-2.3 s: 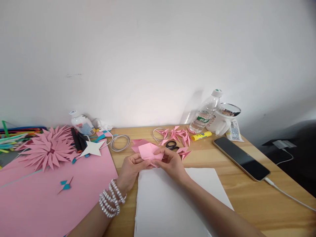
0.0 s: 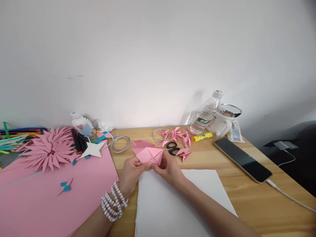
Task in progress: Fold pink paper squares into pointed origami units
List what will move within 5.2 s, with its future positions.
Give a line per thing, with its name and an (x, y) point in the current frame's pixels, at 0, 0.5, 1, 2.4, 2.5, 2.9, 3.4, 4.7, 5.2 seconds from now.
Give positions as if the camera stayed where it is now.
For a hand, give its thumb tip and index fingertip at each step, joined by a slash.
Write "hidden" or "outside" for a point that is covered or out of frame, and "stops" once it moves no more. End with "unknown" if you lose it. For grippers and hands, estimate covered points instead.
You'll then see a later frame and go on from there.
left hand: (153, 162)/(153, 158) (151, 161)/(152, 157) (150, 159)/(149, 155) (151, 159)/(154, 157) (151, 159)/(155, 156) (145, 153)/(149, 155) (146, 153)/(151, 155) (153, 160)/(154, 156) (153, 161)/(155, 156)
right hand: (153, 166)/(154, 156) (154, 164)/(154, 152) (156, 167)/(153, 152) (161, 155)/(162, 148) (160, 155)/(164, 150) (156, 163)/(152, 163) (152, 170)/(150, 165) (155, 161)/(150, 158) (156, 159)/(151, 155)

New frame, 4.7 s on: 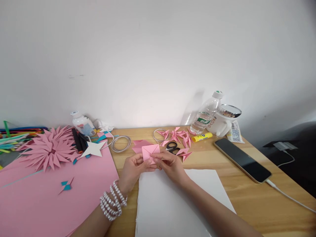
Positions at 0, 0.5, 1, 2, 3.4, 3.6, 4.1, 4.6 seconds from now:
right hand: (156, 160)/(150, 157) (156, 158)/(151, 155) (155, 161)/(152, 155) (154, 163)/(157, 159) (152, 166)/(155, 160) (153, 166)/(157, 159) (156, 161)/(157, 157) (155, 164)/(157, 153)

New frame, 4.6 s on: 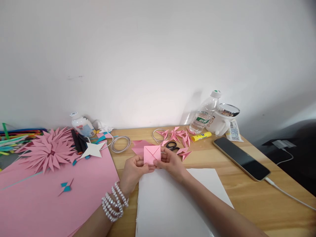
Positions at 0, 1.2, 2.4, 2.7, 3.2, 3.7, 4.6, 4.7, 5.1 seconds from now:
left hand: (154, 163)/(153, 159) (150, 158)/(156, 158) (150, 158)/(152, 155) (151, 161)/(153, 158) (150, 159)/(152, 159) (150, 158)/(153, 161) (150, 159)/(152, 163) (150, 159)/(152, 163) (151, 162)/(152, 162)
right hand: (154, 163)/(156, 153) (157, 157)/(155, 152) (153, 166)/(153, 162) (155, 161)/(155, 160) (153, 163)/(151, 157) (154, 162)/(152, 158) (154, 163)/(152, 162) stops

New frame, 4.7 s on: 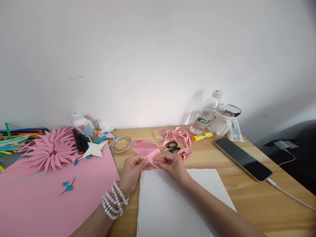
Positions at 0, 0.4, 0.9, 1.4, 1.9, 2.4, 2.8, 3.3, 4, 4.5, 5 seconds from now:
pink origami paper: (153, 157) (152, 157) (153, 158) (152, 158) (154, 165) (148, 164) (151, 167) (151, 170) (149, 167) (152, 170) (151, 169)
left hand: (152, 159)/(153, 163) (152, 162)/(153, 162) (153, 162)/(151, 166) (152, 160)/(149, 164) (153, 162)/(149, 167) (151, 156)/(150, 162) (154, 161)/(153, 165) (157, 163)/(154, 168) (160, 169)/(156, 169) (160, 169)/(157, 169) (158, 164)/(159, 170)
right hand: (155, 163)/(154, 162) (155, 164)/(155, 164) (153, 167)/(155, 163) (154, 166)/(157, 153) (157, 157)/(156, 155) (154, 160)/(156, 166) (157, 159)/(152, 161) (155, 163)/(153, 162) (155, 162)/(156, 164) (155, 160)/(156, 163) (156, 161)/(155, 157)

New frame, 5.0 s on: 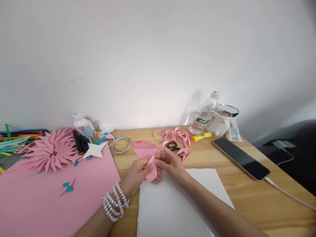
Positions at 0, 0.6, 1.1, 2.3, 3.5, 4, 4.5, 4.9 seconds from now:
pink origami paper: (151, 169) (151, 173) (150, 173) (154, 171) (154, 169) (156, 168) (151, 159) (153, 157)
left hand: (157, 164)/(159, 170) (155, 161)/(162, 170) (156, 162)/(161, 171) (160, 167)/(160, 177) (153, 161)/(153, 166) (152, 160)/(151, 165) (147, 155)/(145, 158) (154, 161)/(152, 157)
right hand: (155, 161)/(155, 157) (154, 167)/(152, 162) (153, 167)/(151, 161) (156, 159)/(159, 164) (153, 163)/(156, 166) (158, 164)/(154, 162) (153, 168)/(154, 151) (157, 161)/(158, 150)

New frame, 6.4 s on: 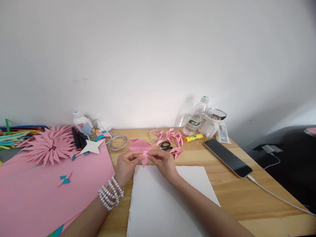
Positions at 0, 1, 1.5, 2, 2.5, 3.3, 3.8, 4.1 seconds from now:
left hand: (145, 157)/(144, 154) (145, 157)/(146, 156) (147, 159)/(146, 161) (147, 158)/(145, 160) (146, 158)/(144, 157) (150, 159)/(145, 165) (140, 156)/(144, 150) (144, 154)/(144, 148)

